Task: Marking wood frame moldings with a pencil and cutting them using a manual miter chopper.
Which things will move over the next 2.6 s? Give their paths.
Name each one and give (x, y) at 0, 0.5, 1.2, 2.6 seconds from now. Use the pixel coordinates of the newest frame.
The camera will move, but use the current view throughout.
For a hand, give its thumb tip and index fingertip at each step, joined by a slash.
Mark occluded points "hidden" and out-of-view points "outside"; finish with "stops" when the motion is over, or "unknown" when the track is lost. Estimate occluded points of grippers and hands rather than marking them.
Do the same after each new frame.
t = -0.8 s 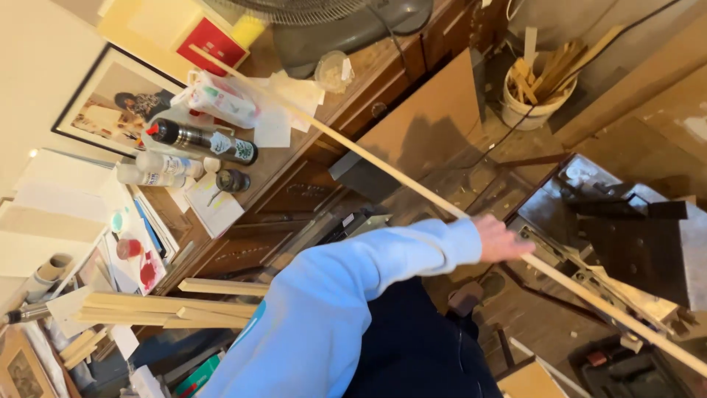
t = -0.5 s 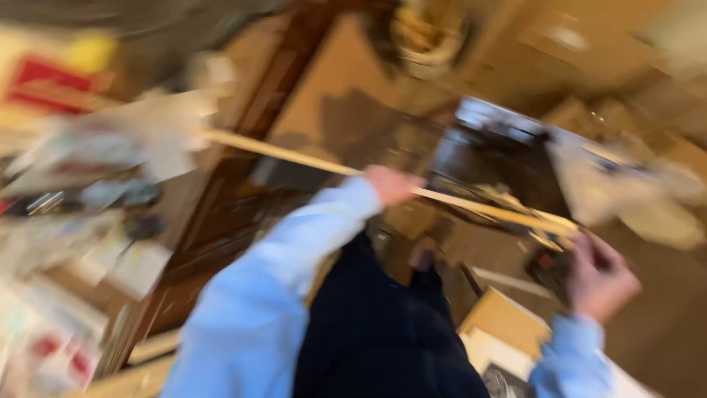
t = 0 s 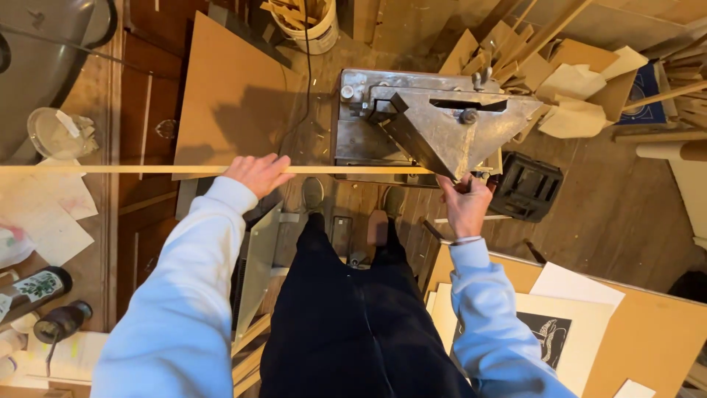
long thin wood molding strip: (226, 169) (230, 158) (222, 146) (263, 153)
left hand: (290, 176)/(283, 162) (276, 166)/(265, 157) (276, 157)/(264, 148) (339, 169)/(327, 154)
right hand: (443, 176)/(452, 185) (425, 172)/(438, 163) (421, 170)/(433, 161) (487, 157)/(475, 158)

